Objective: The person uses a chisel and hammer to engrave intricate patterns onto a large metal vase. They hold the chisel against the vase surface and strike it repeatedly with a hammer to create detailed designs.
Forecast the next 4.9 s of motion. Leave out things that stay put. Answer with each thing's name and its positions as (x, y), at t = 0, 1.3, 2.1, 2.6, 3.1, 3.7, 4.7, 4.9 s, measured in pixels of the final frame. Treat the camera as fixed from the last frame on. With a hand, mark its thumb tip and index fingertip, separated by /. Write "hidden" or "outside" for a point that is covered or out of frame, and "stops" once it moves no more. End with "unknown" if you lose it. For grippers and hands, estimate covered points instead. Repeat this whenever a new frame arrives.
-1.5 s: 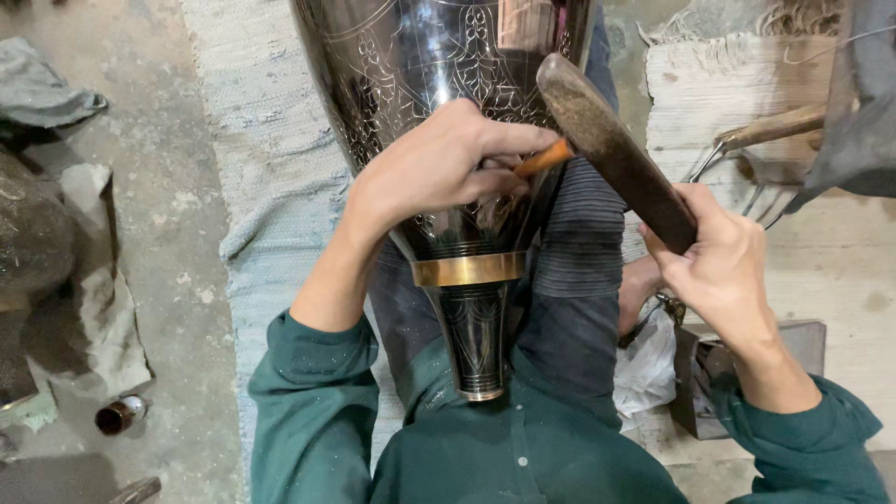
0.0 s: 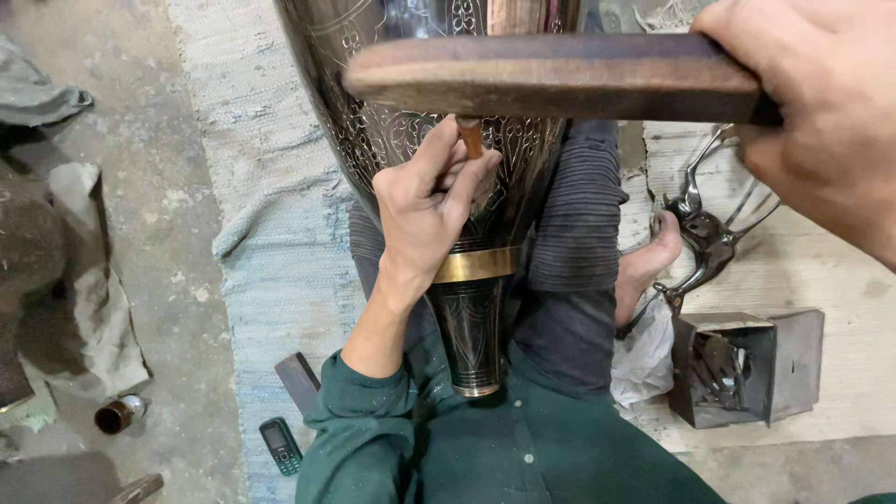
orange-handled engraving chisel: (473, 146) (479, 156) (453, 150) (499, 139) (527, 149) (499, 144) (467, 168) (471, 167)
flat wooden mallet stick: (574, 78) (558, 111) (667, 102) (630, 153) (654, 159) (692, 98) (599, 72) (595, 100)
left hand: (487, 152)/(468, 111) (494, 163)/(471, 160) (471, 161)/(450, 125) (508, 160)/(514, 96) (528, 170)/(556, 116) (503, 170)/(504, 110) (483, 174)/(467, 143) (485, 174)/(469, 149)
right hand: (720, 100)/(695, 40) (702, 139)/(681, 76) (674, 202)/(714, 155) (678, 214)/(692, 177) (720, 223)/(730, 180) (744, 177)/(764, 129) (742, 143)/(750, 64) (736, 142)/(712, 104)

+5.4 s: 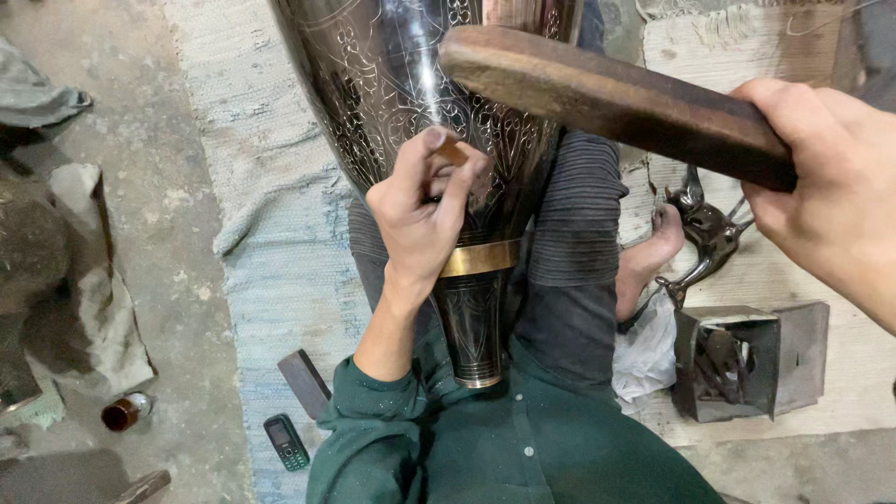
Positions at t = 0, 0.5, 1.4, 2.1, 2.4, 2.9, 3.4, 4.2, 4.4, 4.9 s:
orange-handled engraving chisel: (455, 154) (475, 160) (561, 178) (544, 177) (499, 128) (492, 132) (510, 130) (512, 140) (499, 143) (451, 178)
flat wooden mallet stick: (626, 106) (608, 108) (661, 213) (649, 201) (688, 197) (607, 157) (722, 103) (663, 139) (649, 131) (605, 148)
left hand: (469, 157)/(449, 124) (492, 163)/(474, 132) (547, 198)/(582, 163) (535, 198)/(561, 160) (507, 150)/(521, 103) (502, 158)/(501, 93) (511, 152)/(520, 91) (512, 158)/(526, 101) (507, 158)/(513, 103) (475, 168)/(465, 162)
right hand: (746, 161)/(734, 102) (749, 127)/(738, 87) (676, 262)/(701, 229) (675, 268)/(696, 225) (673, 265)/(704, 235) (654, 215)/(665, 175) (724, 189)/(756, 127) (756, 189)/(742, 148) (752, 169)/(743, 131) (733, 164)/(708, 77)

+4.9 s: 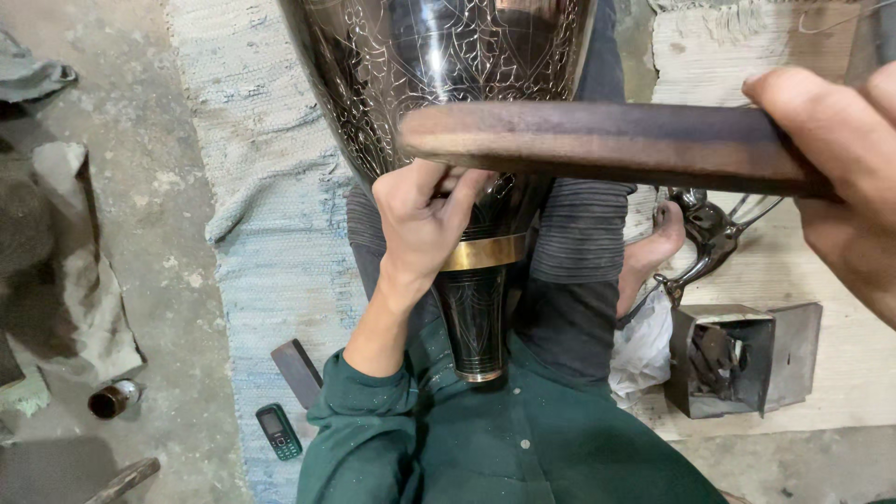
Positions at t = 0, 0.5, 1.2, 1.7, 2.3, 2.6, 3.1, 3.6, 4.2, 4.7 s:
orange-handled engraving chisel: (459, 172) (456, 147) (378, 158) (361, 154) (419, 149) (471, 147) (474, 144) (477, 146) (523, 135) (545, 152)
flat wooden mallet stick: (623, 144) (659, 123) (815, 158) (750, 167) (749, 156) (674, 131) (727, 72) (595, 69) (689, 134) (658, 175)
left hand: (485, 162)/(474, 156) (473, 153)/(455, 119) (401, 158)/(375, 141) (381, 151)/(356, 139) (448, 155)/(419, 136) (488, 156)/(467, 117) (489, 154)/(471, 111) (493, 157)/(469, 123) (524, 162)/(533, 102) (540, 177)/(564, 130)
right hand: (756, 165)/(737, 73) (798, 162)/(777, 110) (711, 225)/(726, 189) (694, 217)/(695, 180) (685, 218)/(686, 178) (652, 216)/(695, 169) (717, 152)/(739, 71) (762, 112)/(746, 66) (752, 195)/(766, 137) (688, 244)/(709, 198)

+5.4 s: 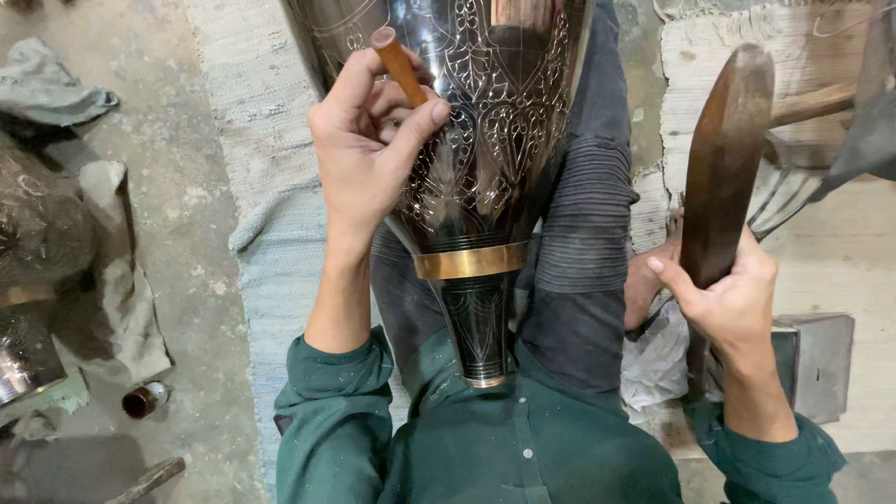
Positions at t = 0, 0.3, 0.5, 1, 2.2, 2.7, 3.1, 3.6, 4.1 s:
orange-handled engraving chisel: (412, 87) (482, 105) (486, 101) (516, 112) (555, 147) (539, 121) (486, 109) (470, 93) (494, 95)
flat wooden mallet stick: (724, 175) (613, 156) (617, 140) (658, 125) (710, 205) (798, 128) (662, 68) (658, 69) (670, 59)
left hand: (440, 103)/(416, 61) (499, 128)/(481, 56) (500, 128)/(483, 43) (521, 133)/(534, 52) (537, 157)/(589, 129) (527, 138)/(575, 82) (497, 130)/(481, 68) (490, 110)/(465, 47) (507, 119)/(494, 40)
right hand: (654, 253)/(688, 221) (648, 222)/(657, 176) (686, 213)/(683, 149) (742, 191)/(745, 131) (675, 251)/(714, 220) (704, 214)/(742, 178) (745, 130)/(733, 50) (740, 130)/(723, 72) (782, 109)/(768, 36)

